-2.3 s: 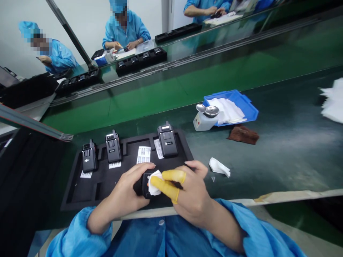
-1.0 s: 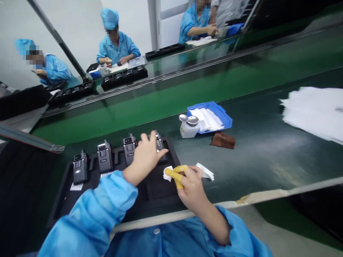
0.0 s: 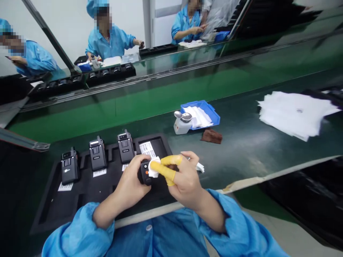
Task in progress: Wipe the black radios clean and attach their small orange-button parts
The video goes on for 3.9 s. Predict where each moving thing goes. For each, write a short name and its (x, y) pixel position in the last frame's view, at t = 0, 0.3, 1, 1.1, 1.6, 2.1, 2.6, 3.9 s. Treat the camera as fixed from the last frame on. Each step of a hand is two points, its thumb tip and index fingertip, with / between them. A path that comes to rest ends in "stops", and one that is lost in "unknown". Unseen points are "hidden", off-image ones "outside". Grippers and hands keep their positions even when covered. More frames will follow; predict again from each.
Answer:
small white wipe: (154, 167) (149, 170) (147, 173) (148, 174) (144, 167) (151, 171) (148, 165) (179, 146)
right hand: (168, 166)/(150, 164) (164, 170)/(149, 173) (161, 171)/(143, 173) (165, 171)/(143, 170) (158, 169)/(148, 173) (166, 178)/(158, 186) (167, 165)/(155, 169) (191, 150)/(181, 151)

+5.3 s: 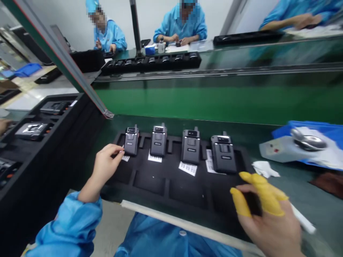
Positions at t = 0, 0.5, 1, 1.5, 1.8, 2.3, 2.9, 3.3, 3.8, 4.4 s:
left hand: (123, 150)/(124, 151) (128, 148)/(133, 146) stops
right hand: (237, 190)/(240, 174) (180, 198)/(172, 183) (183, 199)/(174, 192) (184, 200)/(176, 195) (183, 199)/(176, 195) (183, 200)/(175, 195) (182, 198)/(174, 194) stops

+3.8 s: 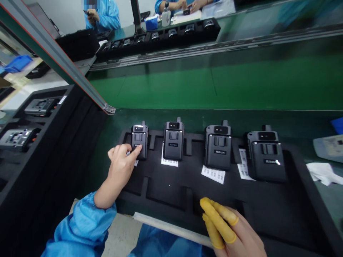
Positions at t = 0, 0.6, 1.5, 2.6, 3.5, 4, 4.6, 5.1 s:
small white wipe: (324, 173) (324, 173) (324, 173) (324, 173) (324, 173) (324, 173) (319, 169) outside
left hand: (133, 151)/(141, 148) (134, 151)/(141, 148) (138, 143)/(140, 145) (158, 161)/(147, 158) outside outside outside (279, 211)/(291, 197)
right hand: (214, 220)/(201, 212) (213, 219)/(201, 212) (214, 221)/(202, 210) (240, 242)/(238, 236) unknown

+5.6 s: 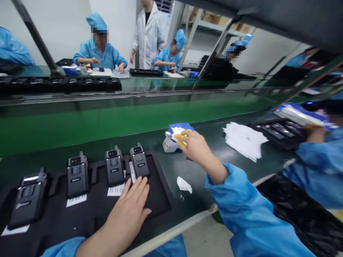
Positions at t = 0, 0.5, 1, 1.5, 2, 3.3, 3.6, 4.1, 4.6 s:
small white wipe: (177, 136) (142, 148) (136, 152) (135, 149) (145, 147) (144, 150) (150, 146) (145, 163) (142, 167)
left hand: (144, 202)/(148, 186) (151, 201)/(149, 182) (149, 197)/(149, 182) (149, 198)/(149, 183) (149, 199)/(149, 183) (148, 195)/(149, 183) (149, 196)/(150, 183) (149, 197)/(150, 184) (149, 200)/(149, 184)
right hand: (181, 140)/(175, 140) (147, 149)/(142, 150) (144, 152)/(141, 155) (141, 149)/(139, 152) (150, 147)/(148, 151) (148, 150)/(147, 154) (153, 147)/(153, 153) (150, 161)/(147, 164) (149, 168)/(147, 170)

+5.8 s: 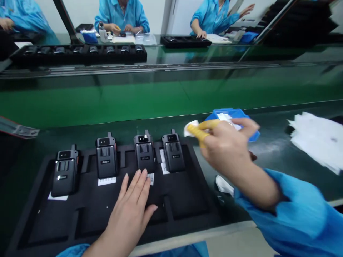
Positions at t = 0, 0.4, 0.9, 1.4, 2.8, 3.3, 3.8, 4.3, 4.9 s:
small white wipe: (190, 128) (140, 138) (144, 137) (140, 140) (151, 138) (152, 136) (149, 139) (153, 135) (146, 159)
right hand: (203, 135)/(193, 137) (147, 140)/(145, 143) (149, 139)/(148, 143) (148, 143)/(147, 146) (156, 144)/(157, 152) (158, 140)/(157, 145) (157, 141)/(156, 146) (159, 138)/(158, 144) (153, 165)/(150, 165)

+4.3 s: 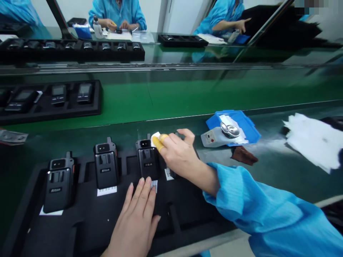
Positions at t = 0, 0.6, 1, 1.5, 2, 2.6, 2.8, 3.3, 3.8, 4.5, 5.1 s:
small white wipe: (155, 139) (149, 165) (145, 166) (163, 164) (127, 149) (102, 150) (101, 146) (103, 145) (98, 146) (97, 151) (114, 164)
left hand: (151, 208)/(156, 188) (151, 209)/(154, 187) (151, 209)/(154, 186) (152, 209)/(155, 188) (112, 209)/(113, 189) (111, 209)/(115, 187) (111, 208)/(114, 187) (112, 208)/(115, 187) (111, 208)/(114, 187) (111, 208)/(114, 187) (110, 209)/(111, 190)
right hand: (162, 143)/(161, 148) (157, 173)/(154, 172) (153, 172)/(150, 172) (172, 169)/(170, 173) (135, 153)/(136, 157) (106, 152)/(108, 153) (106, 151)/(108, 153) (108, 149)/(111, 152) (104, 150)/(106, 152) (102, 153)/(104, 155) (119, 167)/(121, 170)

